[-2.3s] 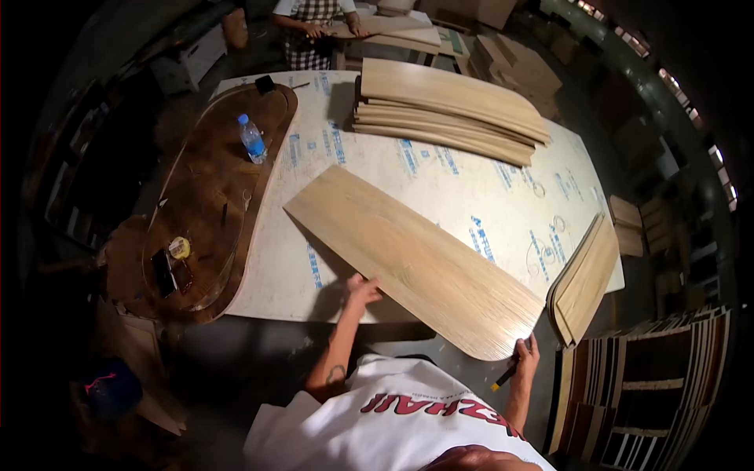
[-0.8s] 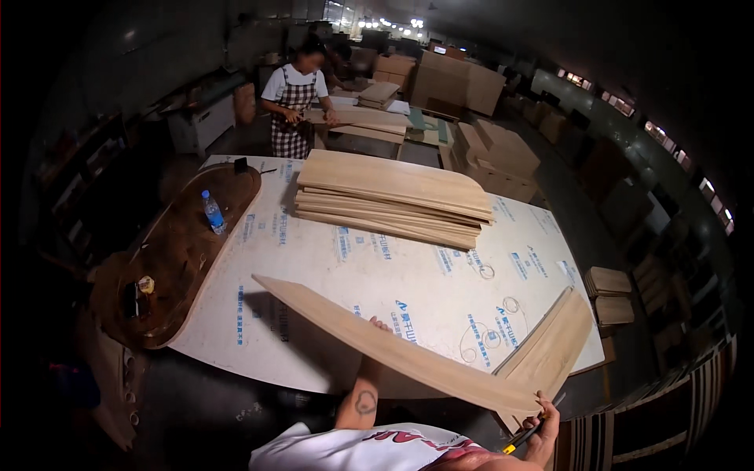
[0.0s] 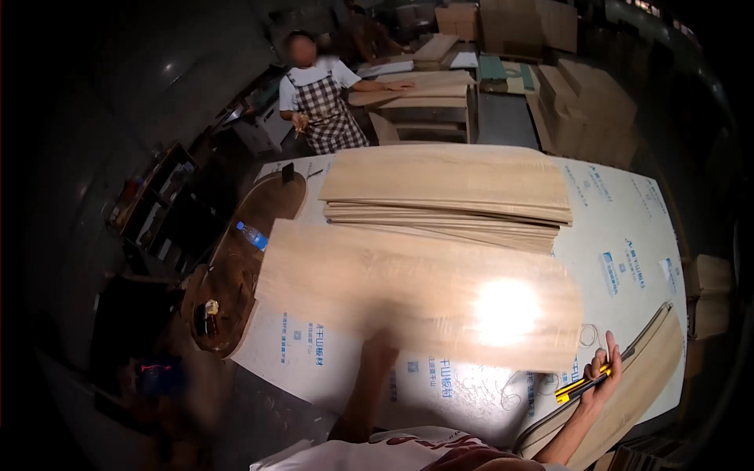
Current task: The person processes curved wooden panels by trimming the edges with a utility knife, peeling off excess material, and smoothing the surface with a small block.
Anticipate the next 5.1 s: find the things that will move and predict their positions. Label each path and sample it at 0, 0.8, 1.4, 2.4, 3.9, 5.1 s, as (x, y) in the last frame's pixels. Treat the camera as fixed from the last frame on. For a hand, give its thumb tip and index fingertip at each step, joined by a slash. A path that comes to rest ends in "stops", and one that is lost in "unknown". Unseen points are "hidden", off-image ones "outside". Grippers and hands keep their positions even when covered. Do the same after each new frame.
light wooden panel with a rounded corner: (418, 294) (447, 172) stops
yellow and black utility knife: (586, 385) (545, 408) (497, 408) (430, 419) outside outside
left hand: (380, 331)/(387, 322) (422, 176)/(425, 175) (415, 230)/(426, 239) (427, 405)/(431, 404) (397, 408)/(401, 408) (601, 374)/(582, 371)
right hand: (615, 351)/(607, 334) (570, 374)/(562, 370) (513, 379)/(495, 380) (425, 416)/(412, 413) outside outside

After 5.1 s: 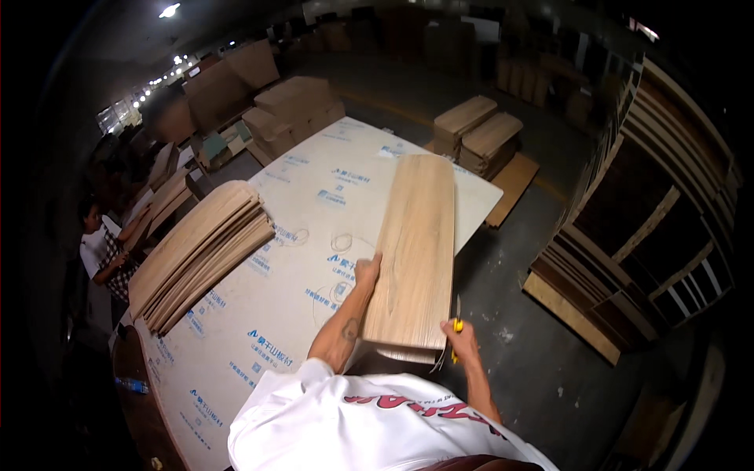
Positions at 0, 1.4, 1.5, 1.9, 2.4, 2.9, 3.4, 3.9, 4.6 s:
light wooden panel with a rounded corner: (415, 247) (308, 401) (302, 398) (295, 394) (290, 394) (286, 403) (266, 407) (271, 407) (277, 418)
yellow and black utility knife: (456, 333) (418, 466) (406, 469) (393, 460) (375, 463) (380, 460) outside outside (345, 457)
left hand: (380, 253)/(372, 267) (255, 383)/(249, 380) (252, 381)/(244, 380) (239, 373)/(233, 370) (239, 371)/(233, 365) (226, 412)/(212, 409) (249, 417)/(238, 409) (258, 408)/(241, 400) (256, 409)/(238, 402)
right hand: (443, 324)/(446, 333) (408, 459)/(408, 466) (396, 460)/(396, 467) (380, 454)/(380, 461) (366, 455)/(368, 463) (371, 453)/(373, 457) outside outside (349, 464)/(353, 457)

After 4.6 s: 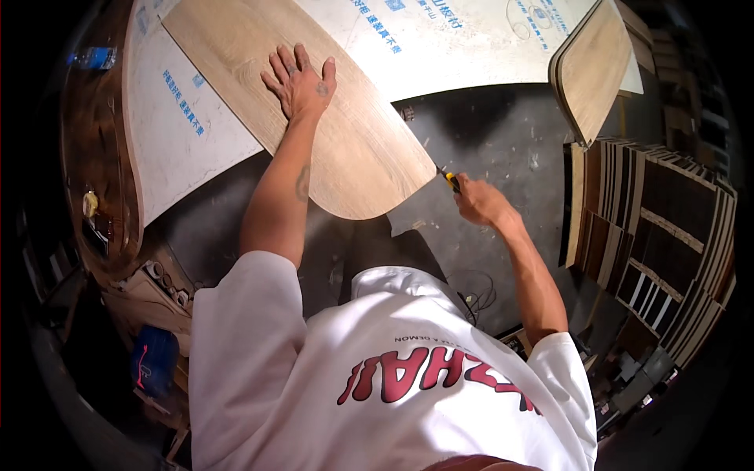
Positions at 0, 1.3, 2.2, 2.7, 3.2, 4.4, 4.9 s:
light wooden panel with a rounded corner: (302, 100) (300, 104) (282, 73) (293, 66) (271, 18) (252, 30) (268, 51)
yellow and black utility knife: (452, 181) (452, 190) (438, 191) (470, 194) (485, 214) (483, 214) (440, 217)
left hand: (328, 61)/(296, 44) (321, 62)/(284, 48) (325, 64)/(293, 52) (237, 81)/(239, 86) (200, 23)/(218, 16) (264, 76)/(298, 52) (280, 102)/(309, 91)
right hand: (460, 194)/(462, 186) (463, 204)/(466, 197) (431, 178)/(439, 171) (463, 183)/(473, 174) (470, 194)/(476, 187) (495, 193)/(511, 202) (441, 193)/(451, 205)

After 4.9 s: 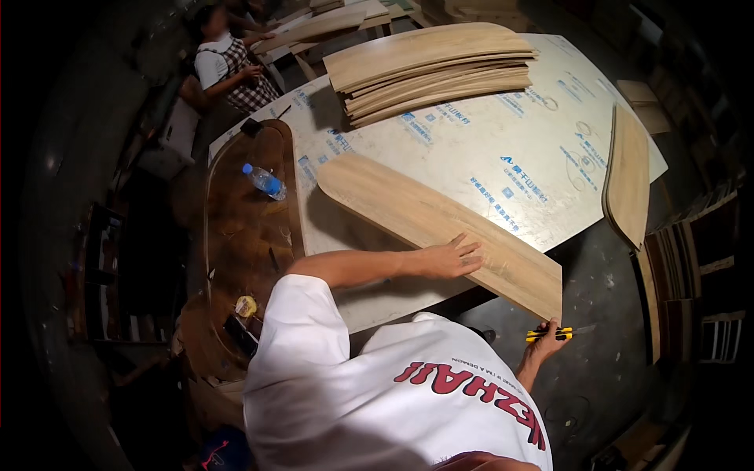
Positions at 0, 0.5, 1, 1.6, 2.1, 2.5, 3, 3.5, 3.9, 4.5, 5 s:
light wooden panel with a rounded corner: (442, 232) (433, 235) (447, 248) (456, 252) (463, 255) (461, 256) (429, 246) (409, 245) (429, 235) (446, 258) (449, 278)
yellow and black utility knife: (556, 334) (539, 328) (523, 344) (524, 348) (523, 352) (497, 364) (517, 348) (532, 328) (564, 327) (601, 285) (576, 226)
left hand: (456, 269)/(476, 262) (445, 275)/(465, 270) (481, 258)/(485, 237) unknown
right hand: (555, 318)/(562, 325) (538, 316)/(555, 317) (520, 333)/(525, 334) (523, 344)/(522, 343) (519, 352)/(521, 358) (493, 369)/(497, 369) (516, 335)/(525, 331) (537, 325)/(541, 321) (544, 320)/(544, 317) (599, 273)/(598, 278) (571, 212)/(571, 217)

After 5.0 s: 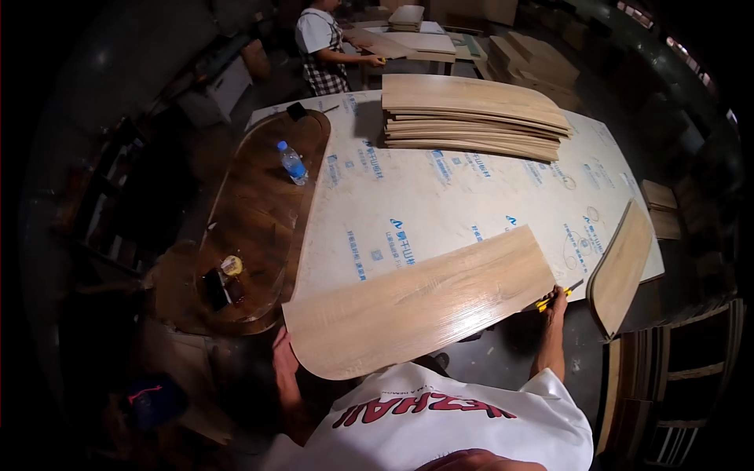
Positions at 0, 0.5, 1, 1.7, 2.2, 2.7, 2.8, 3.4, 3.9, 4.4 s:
light wooden panel with a rounded corner: (422, 306) (418, 304) (405, 303) (441, 298) (474, 310) (466, 287) (462, 289) (475, 279) (469, 283) (468, 282)
yellow and black utility knife: (554, 298) (530, 262) (499, 250) (489, 258) (511, 252) (488, 231) (487, 229) (510, 247) (524, 308) (501, 396)
left hand: (286, 332)/(292, 322) (285, 371)/(289, 362) (298, 397)/(289, 378) (338, 414)/(309, 388) (390, 426)/(391, 404) (443, 414)/(446, 376) (453, 407)/(461, 372) (443, 357)/(430, 346) (440, 355)/(439, 360) (448, 335)/(444, 343)
right hand: (554, 284)/(552, 288) (533, 247)/(529, 248) (499, 238)/(499, 241) (480, 249)/(474, 260) (494, 260)/(496, 267) (478, 242)/(485, 243) (478, 243)/(482, 241) (506, 254)/(506, 256) (516, 310)/(518, 312) (499, 385)/(503, 384)

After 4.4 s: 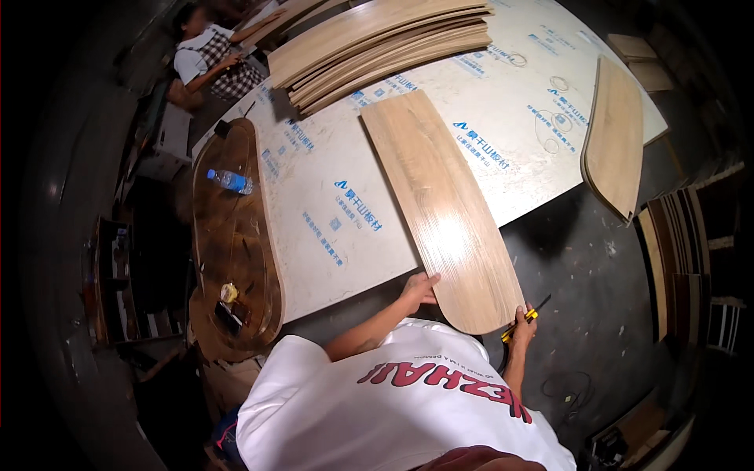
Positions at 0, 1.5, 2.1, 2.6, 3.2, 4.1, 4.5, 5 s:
light wooden panel with a rounded corner: (443, 210) (457, 198) (459, 190) (440, 193) (415, 205) (435, 227) (446, 236) (449, 240)
yellow and black utility knife: (525, 319) (499, 334) (505, 342) (520, 336) (498, 339) (480, 362) (463, 338) (463, 340)
left hand: (439, 275)/(440, 283) (512, 209)/(502, 201) (400, 138)/(377, 118) (373, 139)/(355, 129) (430, 208)/(429, 190) (460, 214)/(461, 192) stops
right hand: (519, 308)/(525, 304) (509, 318)/(503, 322) (505, 327)/(511, 327) (518, 320)/(518, 325) (494, 326)/(494, 332) (475, 359)/(479, 354) (451, 347)/(469, 343) (451, 349)/(466, 346)

